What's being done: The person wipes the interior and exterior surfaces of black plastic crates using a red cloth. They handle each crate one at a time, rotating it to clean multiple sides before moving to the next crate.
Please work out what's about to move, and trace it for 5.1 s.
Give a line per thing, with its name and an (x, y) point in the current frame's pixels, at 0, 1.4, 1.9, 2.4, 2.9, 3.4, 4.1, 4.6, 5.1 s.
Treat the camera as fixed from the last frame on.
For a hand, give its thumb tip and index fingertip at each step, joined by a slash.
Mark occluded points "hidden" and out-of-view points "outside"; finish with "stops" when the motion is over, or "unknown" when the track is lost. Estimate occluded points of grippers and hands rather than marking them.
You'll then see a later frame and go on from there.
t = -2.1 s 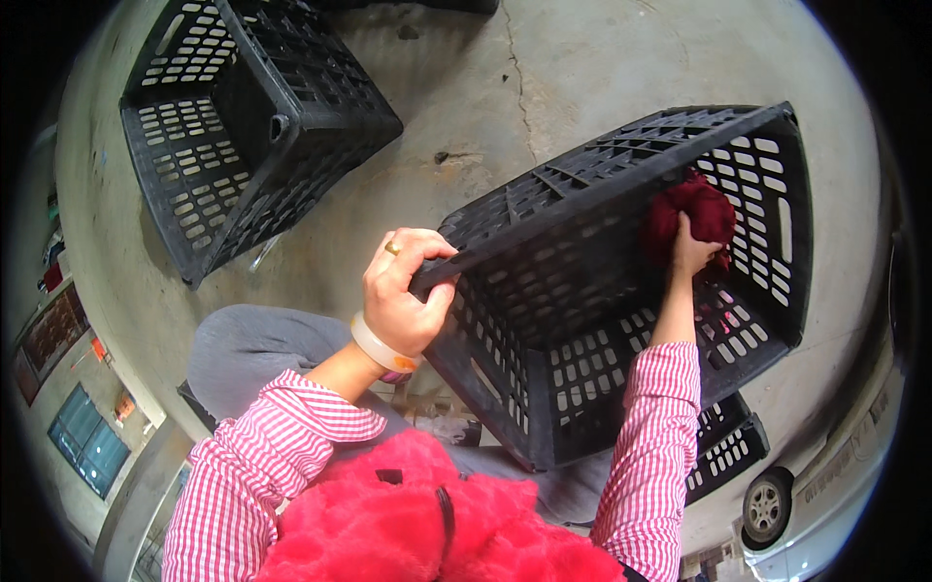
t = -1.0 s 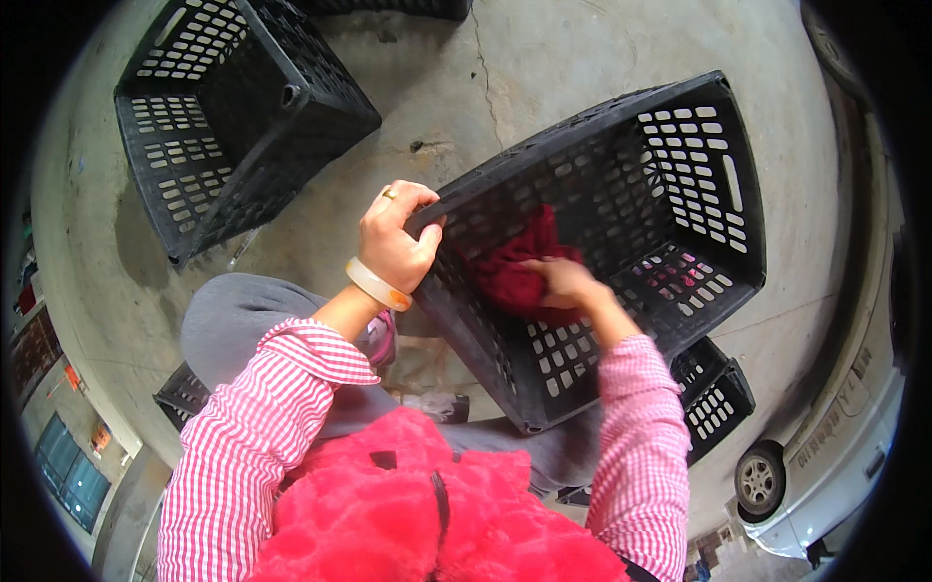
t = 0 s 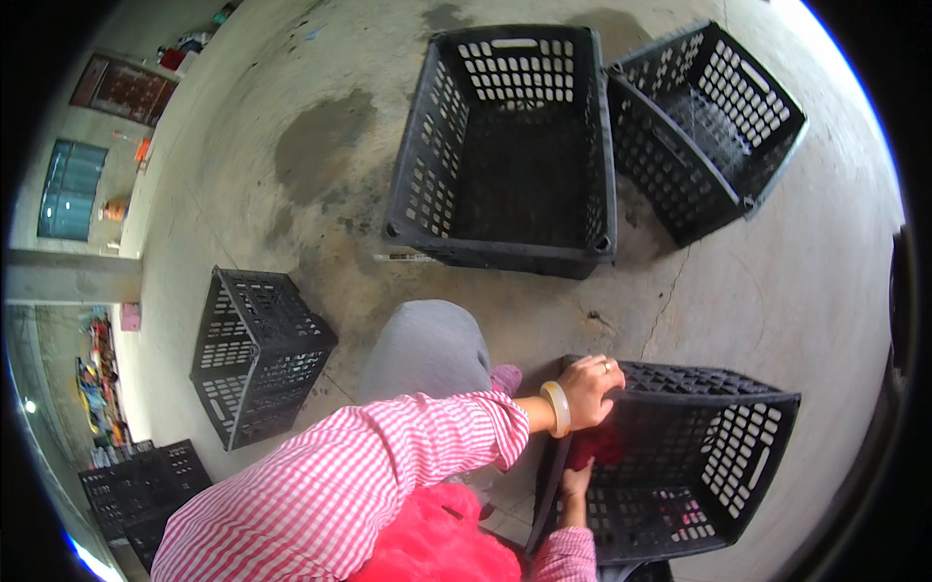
black plastic crate: (663, 458) (647, 482) (650, 472) (642, 472) (640, 459) (631, 465) (629, 477) (652, 471) (660, 460)
red cloth: (594, 444) (573, 451) (573, 425) (560, 520) (594, 486) (574, 491) (657, 541) (563, 527) (630, 372)
left hand: (609, 399)/(618, 387) (616, 378)/(608, 367) (613, 336)/(616, 343) (599, 388)/(617, 357) (591, 394)/(612, 378) (597, 392)/(610, 376) (602, 388)/(612, 373) (617, 360)/(619, 360) (586, 334)/(587, 339)
right hand: (574, 466)/(599, 446) (562, 484)/(587, 448) (533, 443)/(581, 416) (570, 524)/(578, 504) (620, 494)/(623, 491) (580, 504)/(583, 493) (658, 555)/(672, 536) (556, 550)/(585, 529) (637, 386)/(672, 361)

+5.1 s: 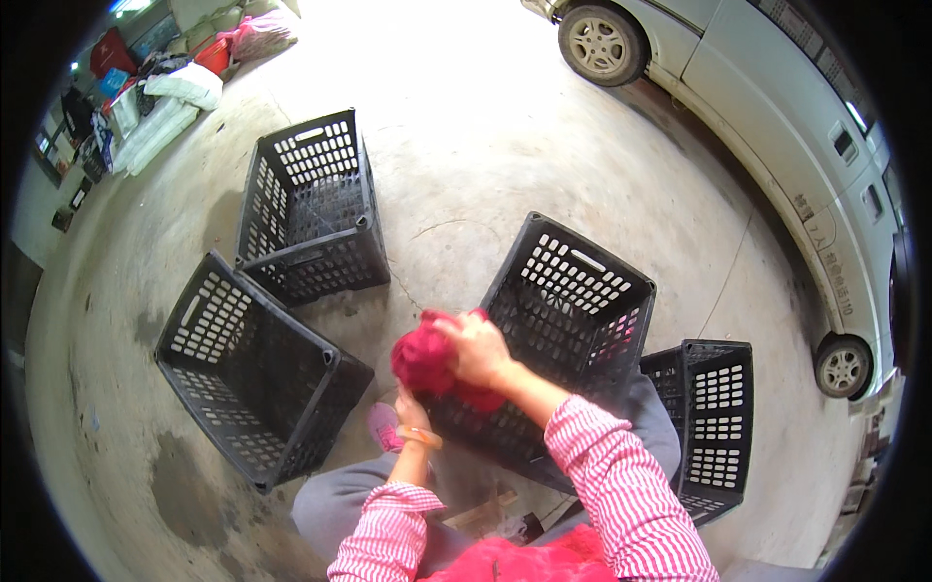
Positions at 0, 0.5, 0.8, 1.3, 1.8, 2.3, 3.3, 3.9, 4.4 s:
black plastic crate: (550, 342) (531, 364) (537, 367) (539, 351) (536, 358) (544, 350) (539, 349) stops
red cloth: (437, 361) (507, 231) (539, 201) (621, 270) (535, 252) (458, 410) (506, 405) (557, 287) (623, 287)
left hand: (406, 381)/(416, 379) (411, 389)/(413, 390) (407, 390)/(409, 392) (409, 390)/(410, 391) (409, 392)/(411, 393) (410, 392)/(412, 392) (435, 381)/(436, 384) stops
right hand: (453, 358)/(442, 321) (525, 224)/(520, 205) (563, 206)/(561, 183) (632, 270)/(639, 253) (539, 255)/(531, 252) (451, 402)/(445, 395) (496, 386)/(489, 387) (564, 286)/(561, 277) (609, 294)/(612, 280)

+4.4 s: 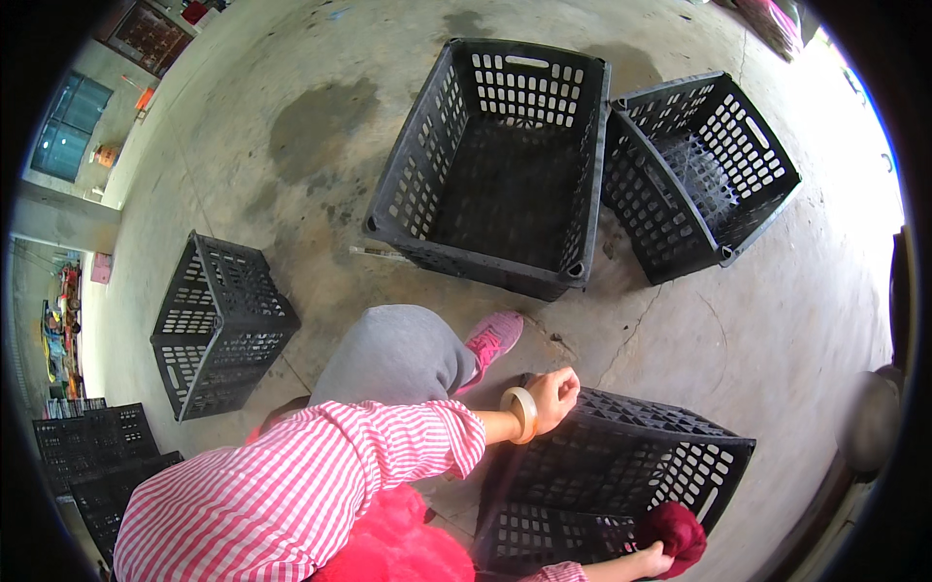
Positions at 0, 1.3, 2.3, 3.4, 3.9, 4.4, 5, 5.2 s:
black plastic crate: (612, 483) (621, 518) (621, 518) (605, 486) (593, 482) (605, 485) (610, 468) (615, 472)
red cloth: (674, 535) (562, 567) outside (607, 439) (665, 474) (571, 464) outside outside
left hand: (575, 390)/(572, 391) (590, 419)/(609, 402) outside (571, 406)/(568, 397) (567, 412)/(568, 399) (574, 403)/(569, 391) (511, 421)/(531, 411) (532, 420)/(553, 411)
right hand: (668, 523)/(681, 522) outside outside (604, 454)/(628, 437) (651, 469)/(655, 456) (544, 474)/(565, 465) outside outside

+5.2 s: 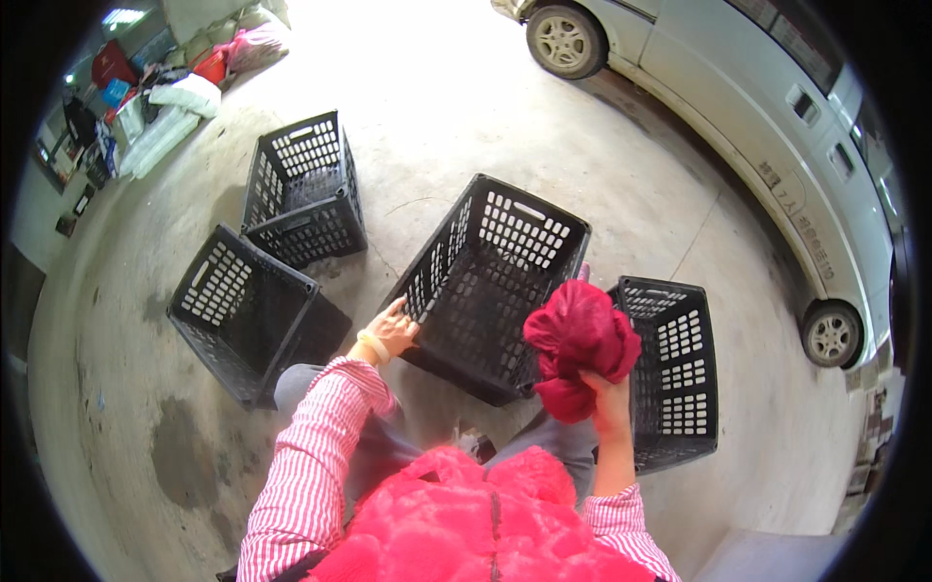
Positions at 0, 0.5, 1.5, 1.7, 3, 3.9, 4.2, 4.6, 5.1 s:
black plastic crate: (488, 288) (502, 278) (492, 240) (495, 252) (494, 224) (497, 213) (504, 207) (491, 218) (494, 211)
red cloth: (580, 343) (678, 287) (540, 274) (563, 180) (428, 331) (494, 301) (586, 280) (574, 151) (485, 246)
left hand: (414, 344)/(408, 327) (466, 221)/(441, 215) (451, 167)/(424, 164) (455, 174)/(426, 175) (449, 162)/(422, 154) (456, 157)/(426, 161) (478, 144)/(450, 157) (459, 155)/(453, 171) (446, 168)/(450, 170)
right hand: (581, 370)/(603, 333) (676, 318)/(697, 281) (555, 311)/(548, 277) (577, 201)/(574, 166) (454, 357)/(444, 315) (505, 334)/(501, 297) (586, 314)/(593, 280) (570, 182)/(588, 149) (484, 301)/(492, 269)

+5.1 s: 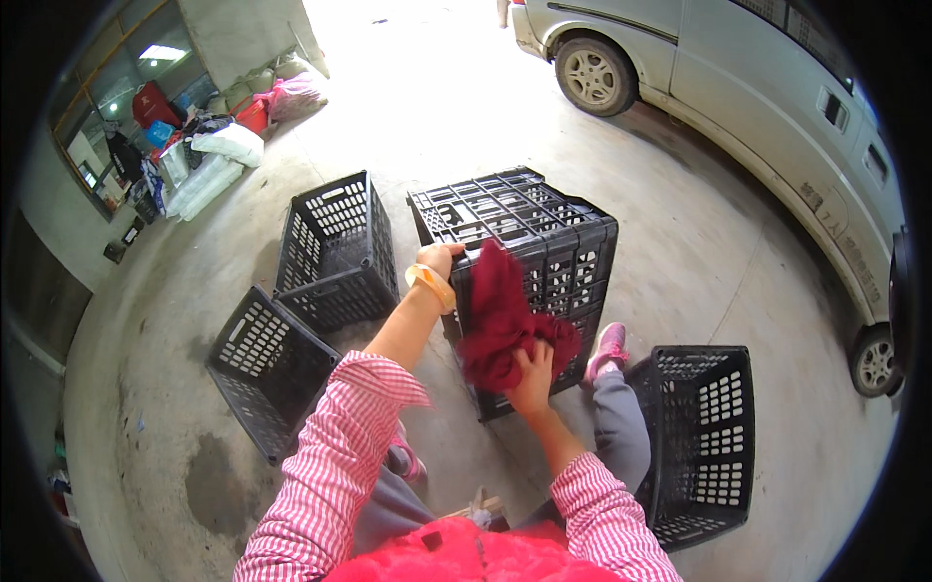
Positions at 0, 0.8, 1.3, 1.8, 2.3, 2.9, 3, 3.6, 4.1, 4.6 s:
black plastic crate: (517, 284) (504, 331) (507, 301) (496, 305) (490, 304) (493, 317) (498, 328) (517, 305) (512, 308) (510, 301)
red cloth: (505, 323) (605, 274) (551, 326) (542, 383) (499, 337) (540, 347) (528, 278) (508, 413) (596, 393) (539, 435)
left hand: (458, 246)/(464, 246) (509, 231)/(480, 208) (478, 171)/(455, 177) (456, 178)/(433, 183) (440, 181)/(417, 190) (465, 181)/(447, 191) (472, 182)/(456, 191) (472, 175)/(463, 180) (469, 170)/(460, 174) (466, 179)/(459, 185)
right hand: (504, 380)/(512, 348) (617, 278)/(643, 245) (554, 369)/(577, 335) (547, 394)/(559, 371) (509, 373)/(522, 334) (539, 360)/(550, 321) (523, 287)/(535, 250) (494, 456)/(508, 421) (595, 396)/(605, 384) (510, 462)/(530, 439)

